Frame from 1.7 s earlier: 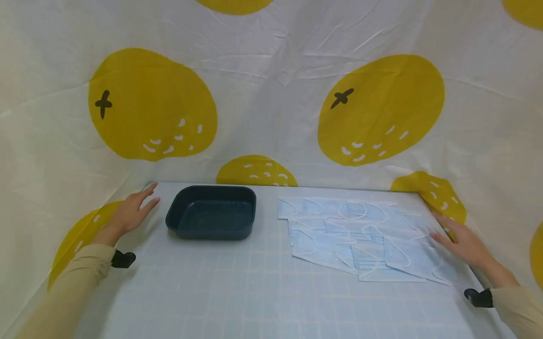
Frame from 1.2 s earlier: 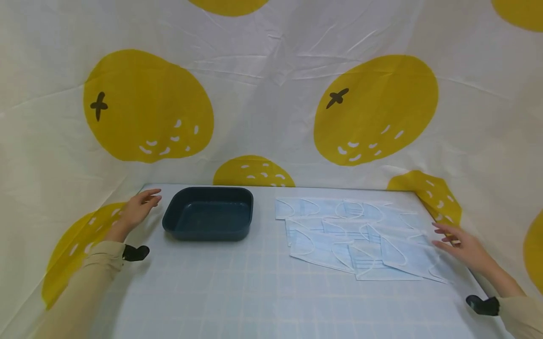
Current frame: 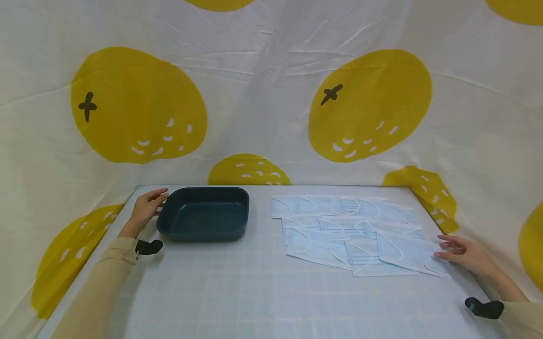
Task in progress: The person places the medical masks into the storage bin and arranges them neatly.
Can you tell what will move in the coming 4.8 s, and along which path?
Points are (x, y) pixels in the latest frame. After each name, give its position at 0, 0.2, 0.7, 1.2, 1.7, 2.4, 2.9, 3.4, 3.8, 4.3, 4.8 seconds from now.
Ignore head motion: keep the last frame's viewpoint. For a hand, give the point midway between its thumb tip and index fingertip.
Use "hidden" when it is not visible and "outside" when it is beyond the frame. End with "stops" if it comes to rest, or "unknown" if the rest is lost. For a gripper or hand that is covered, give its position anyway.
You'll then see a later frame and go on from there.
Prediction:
light blue medical mask: (408, 253) (408, 253) (408, 253) (408, 253) (409, 255) (411, 256) (414, 253) (415, 249) (406, 242) (390, 237) (371, 232)
right hand: (442, 246) (441, 245) (440, 248) (438, 249) (440, 248) (445, 248) (450, 245) (453, 242) (443, 237) (423, 229) (402, 223)

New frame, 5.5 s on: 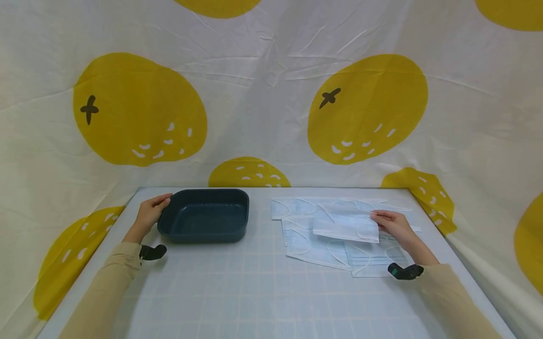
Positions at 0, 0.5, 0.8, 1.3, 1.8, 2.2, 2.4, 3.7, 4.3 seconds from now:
light blue medical mask: (345, 223) (325, 219) (318, 217) (301, 213) (283, 211) (268, 208) (264, 206) (227, 205) (212, 206)
right hand: (373, 215) (352, 209) (344, 207) (326, 204) (308, 202) (294, 200) (291, 198) (255, 196) (240, 195)

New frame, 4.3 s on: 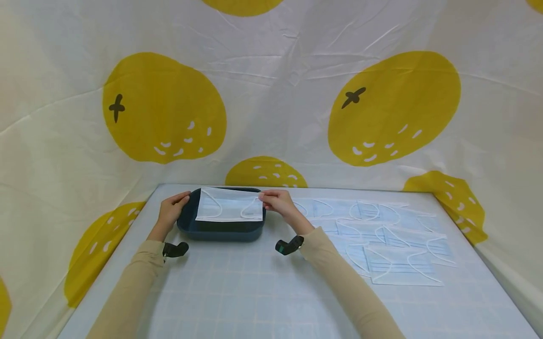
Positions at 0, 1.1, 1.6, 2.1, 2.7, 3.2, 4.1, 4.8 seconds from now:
light blue medical mask: (230, 205) (220, 211) (219, 211) (218, 213) (218, 215) (219, 216) stops
right hand: (258, 195) (242, 198) (239, 199) (237, 201) (238, 203) (240, 204) (249, 203) (268, 204)

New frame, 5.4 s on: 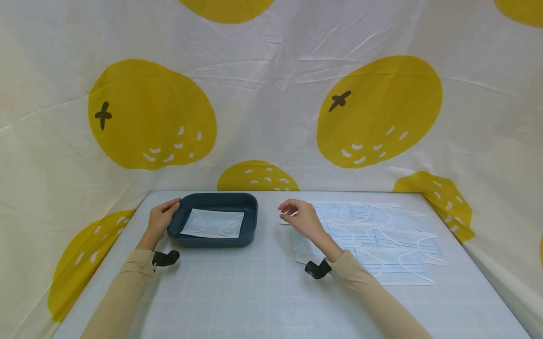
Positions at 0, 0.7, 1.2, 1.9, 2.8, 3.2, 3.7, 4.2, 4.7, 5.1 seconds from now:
right hand: (278, 214) (316, 220) (338, 224) (362, 232) (382, 238) (397, 240) (415, 244) (423, 248) (422, 251) (417, 252)

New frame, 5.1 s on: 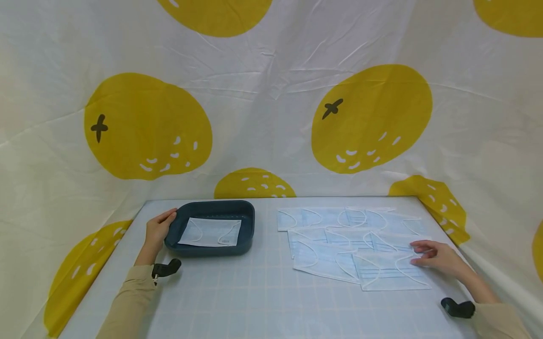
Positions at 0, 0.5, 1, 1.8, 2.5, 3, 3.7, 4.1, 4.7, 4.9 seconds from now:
light blue medical mask: (389, 271) (389, 271) (390, 271) (390, 271) (390, 264) (372, 254) (353, 245) (333, 243) (308, 234) (299, 233)
right hand: (414, 255) (412, 258) (414, 260) (418, 255) (420, 248) (404, 242) (382, 235) (362, 235) (336, 230) (326, 229)

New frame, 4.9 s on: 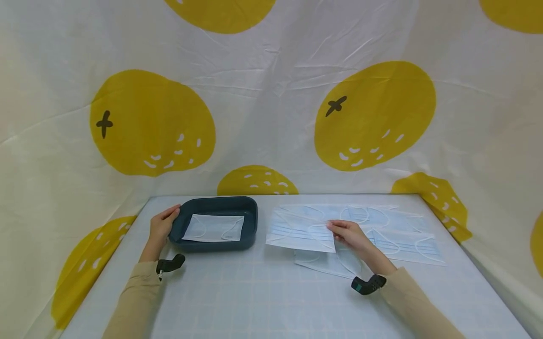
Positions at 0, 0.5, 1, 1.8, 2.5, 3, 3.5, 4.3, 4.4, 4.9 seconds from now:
light blue medical mask: (301, 230) (277, 229) (257, 227) (238, 221) (222, 220) (217, 220) (211, 220) (209, 225) stops
right hand: (328, 226) (304, 225) (285, 222) (266, 211) (250, 207) (241, 208) (234, 207) (229, 211) stops

